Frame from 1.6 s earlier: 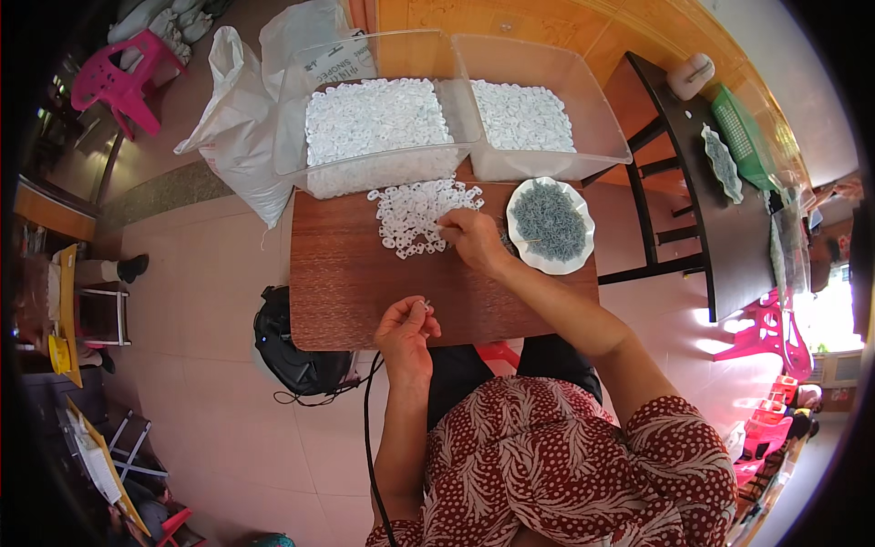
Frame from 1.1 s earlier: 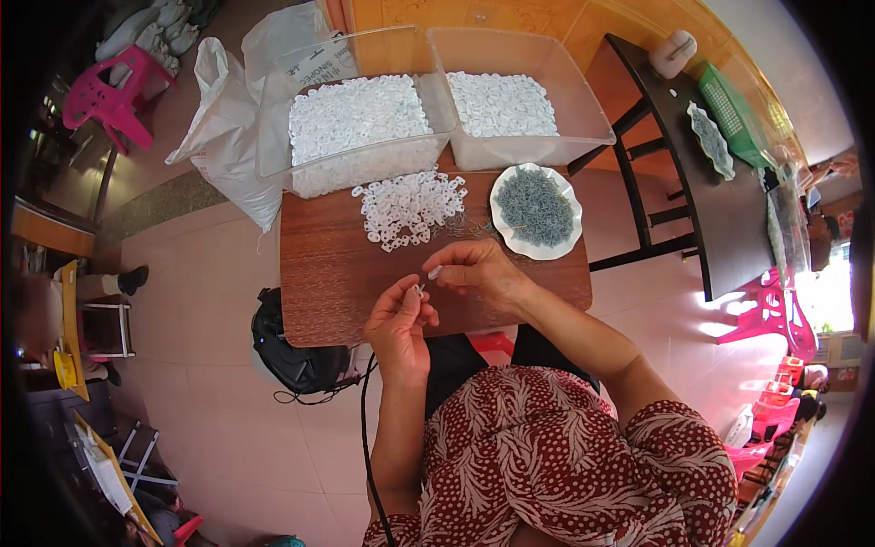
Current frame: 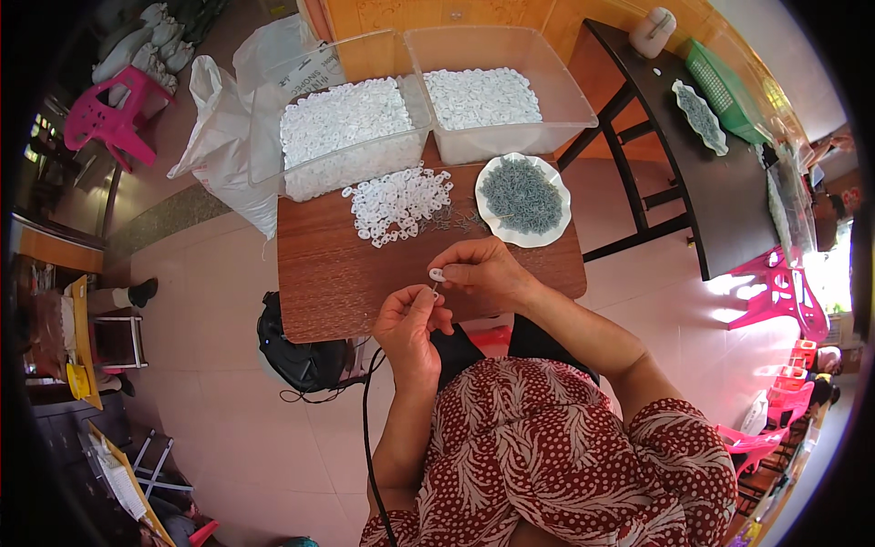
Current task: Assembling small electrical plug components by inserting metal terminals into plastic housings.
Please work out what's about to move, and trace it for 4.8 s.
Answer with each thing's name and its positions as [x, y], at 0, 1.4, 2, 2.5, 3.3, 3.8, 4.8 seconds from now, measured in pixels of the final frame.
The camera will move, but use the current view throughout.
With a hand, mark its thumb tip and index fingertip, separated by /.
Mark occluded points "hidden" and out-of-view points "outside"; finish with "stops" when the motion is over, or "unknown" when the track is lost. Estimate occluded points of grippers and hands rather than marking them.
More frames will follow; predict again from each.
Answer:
white plastic housing with metal pin: [432, 291] [433, 288] [429, 290] [435, 292] [431, 293] [430, 295] [433, 313]
white plastic housing: [436, 275] [434, 279] [429, 284] [431, 286] [430, 286] [429, 288] [431, 307]
left hand: [425, 288]/[426, 290] [427, 289]/[427, 290] [424, 289]/[425, 288] [429, 289]/[425, 274] [427, 292]/[421, 278] [427, 297]/[420, 280] [421, 315]/[420, 297]
right hand: [443, 272]/[435, 270] [443, 278]/[434, 271] [441, 284]/[430, 275] [439, 285]/[436, 278] [440, 300]/[431, 278] [440, 303]/[431, 274] [435, 321]/[435, 290]

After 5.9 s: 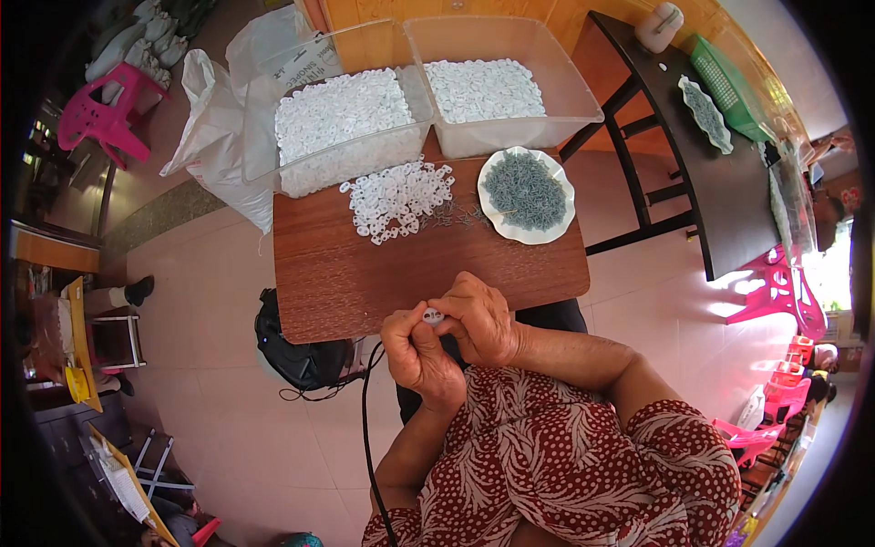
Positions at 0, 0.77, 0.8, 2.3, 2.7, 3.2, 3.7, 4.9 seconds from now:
white plastic housing with metal pin: [433, 320] [451, 169] [451, 169] hidden hidden hidden hidden hidden
white plastic housing: [432, 315] [451, 167] [451, 167] hidden hidden hidden hidden hidden
white plastic housing: hidden hidden hidden hidden [398, 281] [412, 287] hidden [432, 293]
left hand: [424, 324]/[423, 308] [373, 261]/[366, 250] [364, 256]/[355, 246] [396, 269]/[387, 260] [405, 278]/[401, 277] [420, 283]/[417, 283] [414, 283]/[415, 281] [433, 293]/[434, 292]
right hand: [435, 320]/[436, 302] [459, 180]/[460, 170] [461, 153]/[462, 142] [441, 234]/[436, 227] [458, 223]/[450, 215] [457, 235]/[452, 231] [445, 240]/[444, 236] [445, 294]/[444, 283]

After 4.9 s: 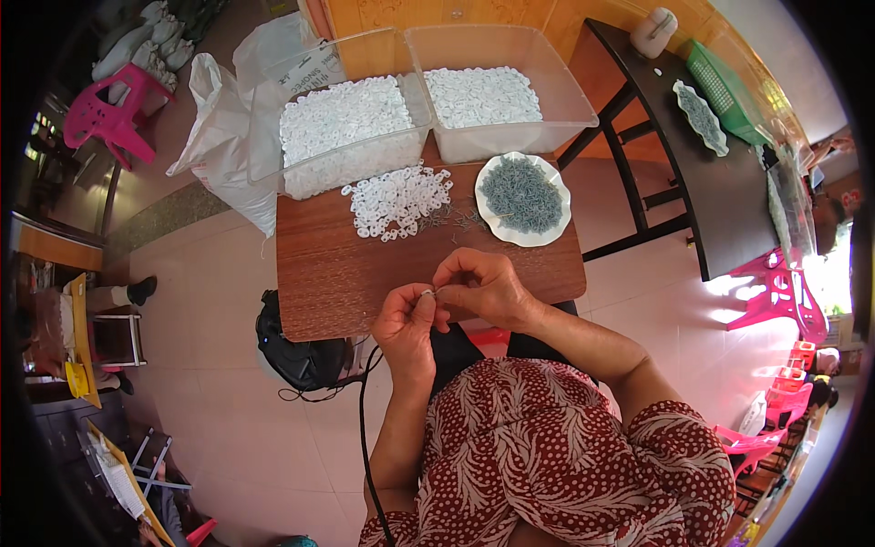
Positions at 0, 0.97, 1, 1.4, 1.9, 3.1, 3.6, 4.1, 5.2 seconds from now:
white plastic housing: [428, 291] [425, 293] [424, 293] [422, 294] [399, 288] [398, 277] [394, 275] [412, 281] [417, 280]
thin metal terminal pin: [436, 290] [432, 291] [431, 291] [427, 291] [404, 285] [403, 273] [399, 270] [415, 274] [418, 276]
left hand: [429, 291]/[430, 290] [421, 291]/[425, 287] [422, 291]/[425, 288] [419, 293]/[424, 292] [396, 288]/[399, 287] [396, 276]/[398, 274] [393, 274]/[393, 272] [412, 279]/[408, 273] [417, 281]/[414, 272]
right hand: [441, 293]/[440, 282] [438, 289]/[435, 282] [438, 289]/[436, 281] [429, 296]/[431, 289] [422, 219]/[414, 214] [420, 217]/[415, 209] [415, 217]/[411, 215] [428, 251]/[425, 252] [431, 267]/[423, 259]

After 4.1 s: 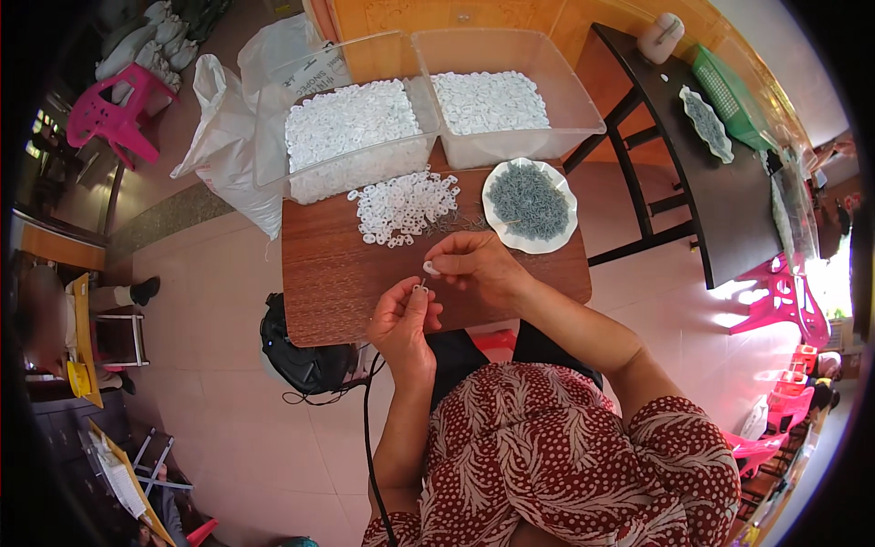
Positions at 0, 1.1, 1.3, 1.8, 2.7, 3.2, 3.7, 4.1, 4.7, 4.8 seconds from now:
white plastic housing: [420, 289] [425, 288] [426, 288] [424, 292] [431, 304] [430, 314] stops
white plastic housing: [431, 268] [426, 276] [426, 281] [424, 287] [431, 297] [428, 307] [427, 311] stops
left hand: [420, 287]/[416, 280] [426, 289]/[422, 280] [427, 287]/[422, 276] [421, 289]/[414, 273] [427, 309]/[420, 291] [426, 320]/[418, 300] [423, 324]/[416, 307] stops
right hand: [436, 259]/[432, 259] [439, 275]/[431, 267] [439, 278]/[431, 270] [438, 299]/[430, 276] [442, 310]/[430, 281] [438, 321]/[428, 289] [432, 326]/[427, 294] [430, 327]/[425, 294] [431, 328]/[430, 300] [432, 326]/[432, 300]

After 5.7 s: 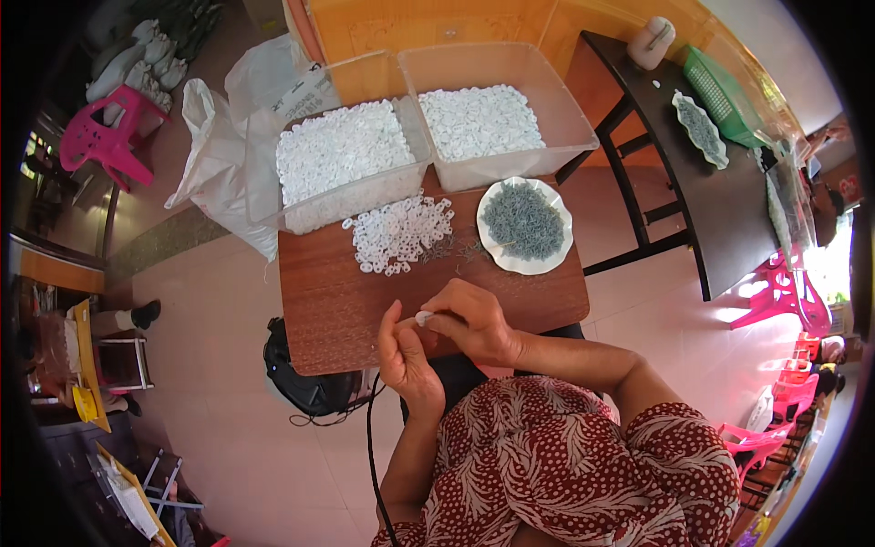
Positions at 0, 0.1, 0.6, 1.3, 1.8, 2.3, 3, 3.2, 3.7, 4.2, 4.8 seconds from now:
white plastic housing: [424, 320] [429, 301] hidden hidden hidden hidden hidden hidden hidden hidden hidden
white plastic housing: [424, 317] [429, 298] hidden hidden hidden hidden hidden hidden hidden hidden hidden
left hand: [408, 331]/[402, 309] [406, 324]/[401, 304] [405, 289]/[402, 276] [403, 280]/[401, 268] [411, 279]/[403, 274] [415, 289]/[406, 292] [441, 317]/[443, 316] [443, 319]/[443, 317] [445, 322]/[444, 323] [435, 320]/[437, 323] [439, 316]/[441, 319]
right hand: [431, 322]/[431, 308] [439, 298]/[438, 288] [470, 206]/[462, 197] [452, 274]/[450, 267] [473, 286]/[473, 278] [459, 278]/[463, 276] [457, 322]/[454, 311] [459, 321]/[456, 309] [455, 325]/[453, 312] [451, 322]/[446, 311] [455, 317]/[454, 311]

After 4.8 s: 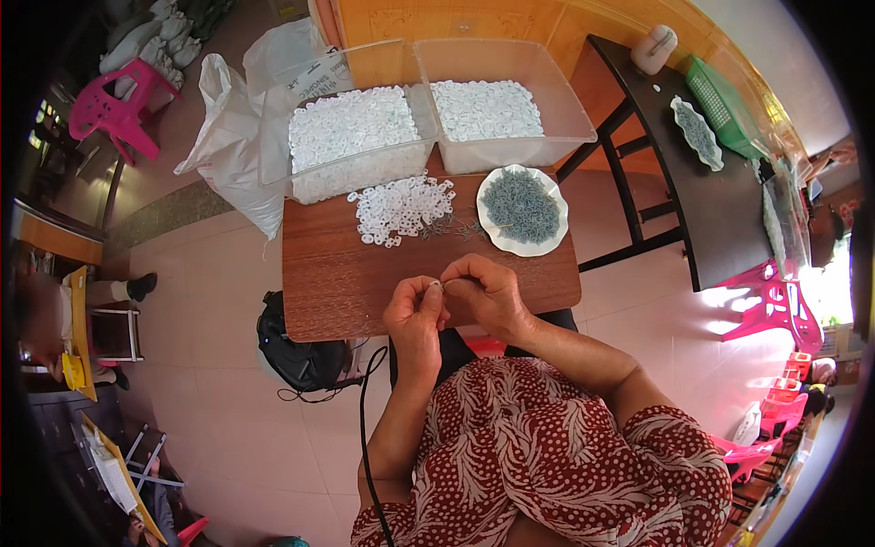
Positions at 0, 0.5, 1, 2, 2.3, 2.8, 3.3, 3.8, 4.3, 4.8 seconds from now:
white plastic housing: [435, 283] [434, 284] [432, 287] [404, 285] [388, 279] [387, 279] [367, 289] [367, 281] [400, 269] [429, 274]
thin metal terminal pin: [443, 284] [442, 285] [439, 288] [406, 282] [392, 276] [390, 276] [371, 283] [370, 277] [405, 265] [435, 270]
white plastic housing: hidden hidden hidden hidden hidden hidden [368, 239] [382, 258] [419, 267] [445, 260]
left hand: [436, 281]/[438, 285] [435, 281]/[438, 286] [435, 289]/[437, 292] [405, 285]/[408, 285] [388, 279]/[390, 279] [386, 278]/[389, 278] [365, 289]/[367, 290] [365, 281]/[367, 282] [395, 269]/[397, 269] [426, 274]/[425, 272]
right hand: [451, 285]/[450, 279] [454, 287]/[452, 279] [448, 291]/[450, 286] [415, 282]/[417, 281] [401, 273]/[403, 276] [396, 273]/[397, 272] [378, 240]/[373, 235] [385, 258]/[387, 255] [423, 268]/[416, 263] [451, 263]/[441, 256]

